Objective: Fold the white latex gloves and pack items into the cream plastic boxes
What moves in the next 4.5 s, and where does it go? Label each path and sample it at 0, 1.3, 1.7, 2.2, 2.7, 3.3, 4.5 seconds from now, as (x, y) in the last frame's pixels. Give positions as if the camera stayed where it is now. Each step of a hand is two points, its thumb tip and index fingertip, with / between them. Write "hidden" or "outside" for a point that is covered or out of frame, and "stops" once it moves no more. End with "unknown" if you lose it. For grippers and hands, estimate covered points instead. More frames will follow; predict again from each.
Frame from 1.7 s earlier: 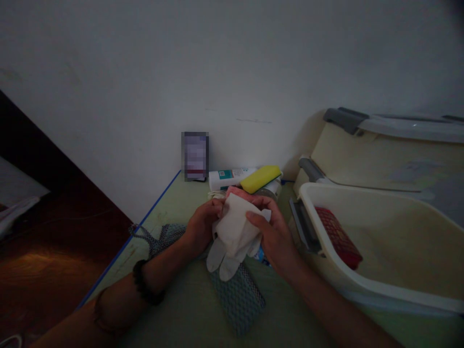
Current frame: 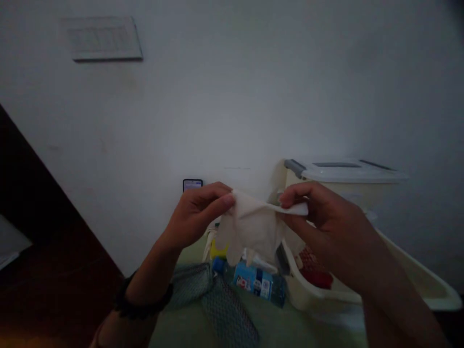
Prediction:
white latex glove: (252, 225) (269, 219) (264, 214) (281, 218) (275, 216) (274, 235) (279, 206)
left hand: (233, 204)/(237, 215) (242, 190)/(238, 186) (240, 186)/(231, 188) (244, 177)/(258, 201) (262, 198)/(259, 199) (272, 221)/(272, 225) (259, 195)/(251, 201)
right hand: (284, 216)/(281, 208) (300, 198)/(298, 185) (299, 203)/(300, 197) (306, 198)/(314, 187) (307, 202)/(323, 195) (280, 216)/(287, 214) (299, 191)/(301, 199)

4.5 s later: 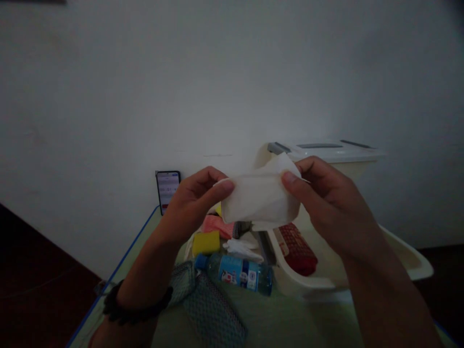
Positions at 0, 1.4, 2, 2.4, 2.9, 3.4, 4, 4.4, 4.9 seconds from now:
white latex glove: (260, 195) (274, 202) (269, 213) (267, 249) (265, 246) (238, 227) (247, 206) (234, 228) (253, 211)
left hand: (236, 184)/(227, 192) (249, 221)/(251, 205) (253, 244)/(252, 228) (242, 208)/(240, 217) (248, 197)/(236, 204) (225, 181)/(213, 183) (229, 200)/(225, 157) (217, 189)/(222, 171) (227, 192)/(228, 187)
right hand: (282, 175)/(285, 184) (295, 164)/(298, 172) (278, 175)/(287, 181) (255, 205)/(255, 208) (250, 228)/(247, 213) (272, 234)/(263, 213) (277, 186)/(277, 178) (269, 204)/(266, 191) (275, 193)/(269, 187)

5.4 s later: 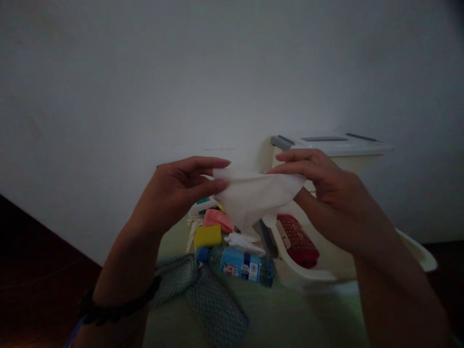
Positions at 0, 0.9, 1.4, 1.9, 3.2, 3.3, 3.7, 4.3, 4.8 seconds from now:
white latex glove: (254, 195) (242, 222) (253, 228) (252, 228) (269, 194) (268, 193) (276, 201) (275, 187) (281, 185)
left hand: (228, 185)/(228, 165) (233, 192)/(238, 188) (243, 198)/(246, 200) (248, 195)/(239, 187) (247, 228)/(245, 218) (244, 221)/(243, 215) (236, 191)/(229, 179) (246, 202)/(237, 178) (247, 223)/(250, 193)
right hand: (284, 186)/(268, 176) (262, 224)/(265, 217) (264, 210)/(254, 214) (264, 210)/(260, 216) (285, 172)/(289, 192) (286, 171)/(288, 190) (287, 168)/(277, 171) (291, 166)/(281, 158) (296, 161)/(292, 158)

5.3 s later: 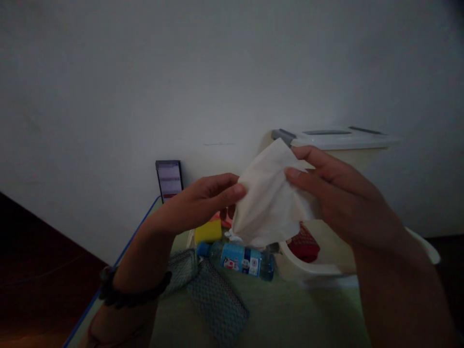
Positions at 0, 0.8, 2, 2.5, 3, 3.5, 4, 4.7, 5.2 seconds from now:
white latex glove: (271, 196) (260, 203) (243, 204) (242, 200) (241, 189) (242, 188) (259, 191) (259, 198) (253, 180)
left hand: (249, 192)/(250, 198) (246, 190)/(243, 176) (229, 163)/(224, 166) (223, 159)/(220, 162) (218, 157)/(216, 158) (224, 164)/(215, 155) (228, 186)/(224, 168) (215, 159)/(215, 154) (222, 162)/(220, 158)
right hand: (284, 171)/(276, 161) (273, 173)/(272, 180) (281, 183)/(275, 162) (273, 200)/(271, 189) (283, 178)/(287, 174) (287, 173)/(283, 164) (293, 167)/(280, 160) (299, 167)/(295, 161) (290, 175)/(278, 165)

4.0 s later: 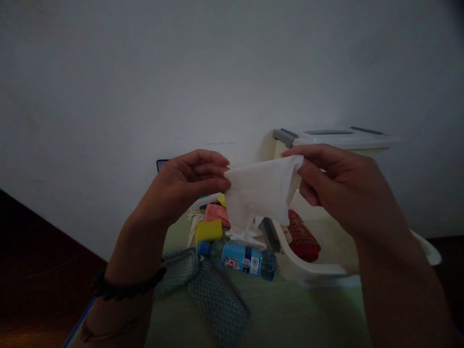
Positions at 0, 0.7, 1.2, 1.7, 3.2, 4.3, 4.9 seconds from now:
white latex glove: (260, 190) (260, 197) (254, 179) (247, 185) (245, 182) (246, 186) (243, 193)
left hand: (229, 185)/(225, 167) (216, 157)/(216, 153) (223, 161)/(221, 156) (208, 143)/(221, 153) (230, 190)/(232, 159) (223, 176)/(218, 162) (218, 178)/(220, 168)
right hand: (294, 166)/(281, 159) (300, 166)/(296, 160) (291, 174)/(279, 163) (279, 173)/(276, 152) (280, 171)/(275, 162) (275, 177)/(271, 145) (272, 183)/(267, 163)

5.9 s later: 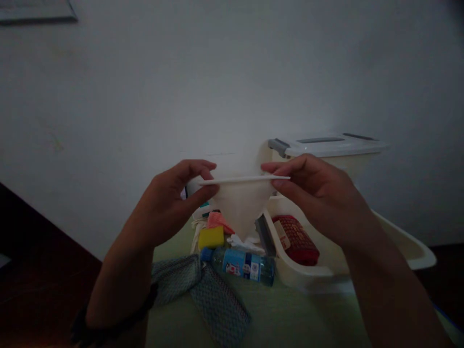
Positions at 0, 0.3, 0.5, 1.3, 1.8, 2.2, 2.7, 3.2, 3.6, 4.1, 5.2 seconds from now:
white latex glove: (241, 201) (244, 207) (240, 213) (254, 245) (265, 213) (272, 204) (267, 201) (266, 195) (275, 192) (277, 198) (277, 189)
left hand: (216, 188)/(211, 184) (219, 179)/(210, 173) (225, 186)/(216, 178) (253, 215)/(248, 207) (249, 228)/(241, 202) (243, 208)/(238, 200) (237, 193)/(231, 189) (230, 178)/(222, 176) (243, 207)/(234, 179) (256, 222)/(252, 208) (244, 217)/(239, 199)
right hand: (272, 182)/(275, 180) (274, 177)/(274, 171) (267, 198)/(261, 194) (251, 218)/(255, 229) (274, 209)/(273, 203) (277, 193)/(271, 183) (274, 192)/(268, 186) (275, 181)/(270, 177) (281, 171)/(277, 165) (276, 175)/(273, 172) (284, 167)/(281, 164)

